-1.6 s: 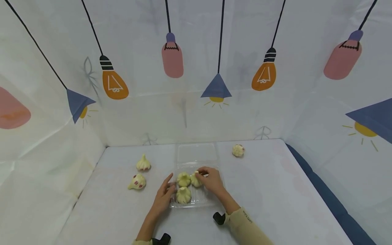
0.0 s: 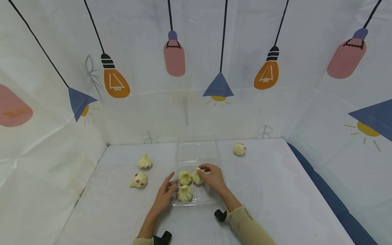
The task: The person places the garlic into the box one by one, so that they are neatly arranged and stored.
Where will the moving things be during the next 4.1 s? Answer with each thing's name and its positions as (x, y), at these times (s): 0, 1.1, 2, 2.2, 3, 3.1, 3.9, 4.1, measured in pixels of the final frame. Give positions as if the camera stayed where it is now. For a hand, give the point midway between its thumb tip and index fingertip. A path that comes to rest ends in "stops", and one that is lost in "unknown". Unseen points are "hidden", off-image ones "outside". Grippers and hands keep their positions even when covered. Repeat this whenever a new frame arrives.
right hand: (199, 171) (208, 165) (232, 148) (237, 144) (243, 143) (243, 144) (241, 149) (241, 151)

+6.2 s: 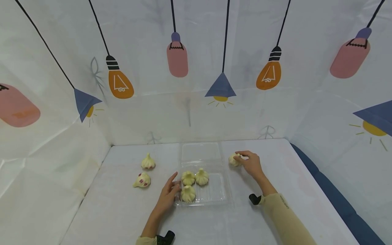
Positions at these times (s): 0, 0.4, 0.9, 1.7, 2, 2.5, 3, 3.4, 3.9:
purple-flecked white garlic bulb: (235, 160) (232, 160) (229, 164) (220, 173) (216, 176) (211, 182) (207, 187) (205, 190) (203, 191)
right hand: (237, 156) (234, 157) (230, 161) (221, 169) (218, 173) (213, 180) (208, 184) (205, 187) (201, 189)

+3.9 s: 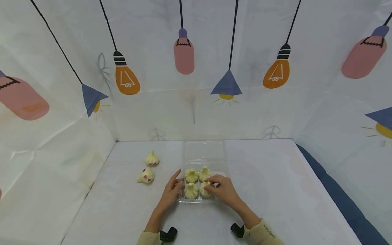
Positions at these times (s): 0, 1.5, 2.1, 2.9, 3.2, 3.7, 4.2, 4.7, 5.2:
right hand: (204, 187) (204, 188) (206, 187) (207, 186) (207, 185) (217, 176) (228, 174) stops

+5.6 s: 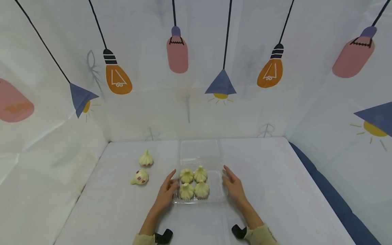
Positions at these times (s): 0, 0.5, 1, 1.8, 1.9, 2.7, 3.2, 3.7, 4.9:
left hand: (176, 178) (175, 179) (168, 180) (137, 180) (133, 180) (133, 179) (137, 179) (137, 182) (141, 176)

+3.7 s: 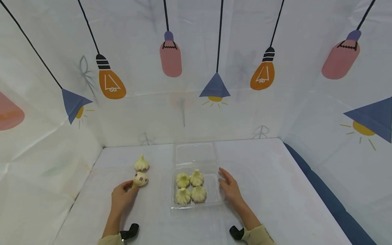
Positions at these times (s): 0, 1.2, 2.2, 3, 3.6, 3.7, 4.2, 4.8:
purple-spotted white garlic bulb: (140, 179) (144, 181) (162, 170) (185, 165) (202, 168) (204, 168) (211, 171) (212, 174)
left hand: (133, 187) (137, 181) (157, 169) (183, 163) (201, 165) (203, 165) (211, 168) (213, 171)

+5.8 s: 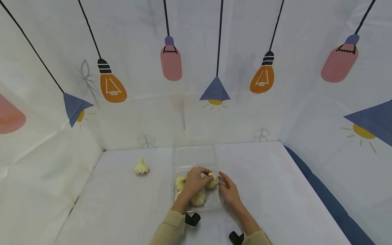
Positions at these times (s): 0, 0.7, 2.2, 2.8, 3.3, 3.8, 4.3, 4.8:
left hand: (213, 176) (214, 177) (205, 169) (187, 162) (170, 161) (159, 161) (150, 160) (144, 159)

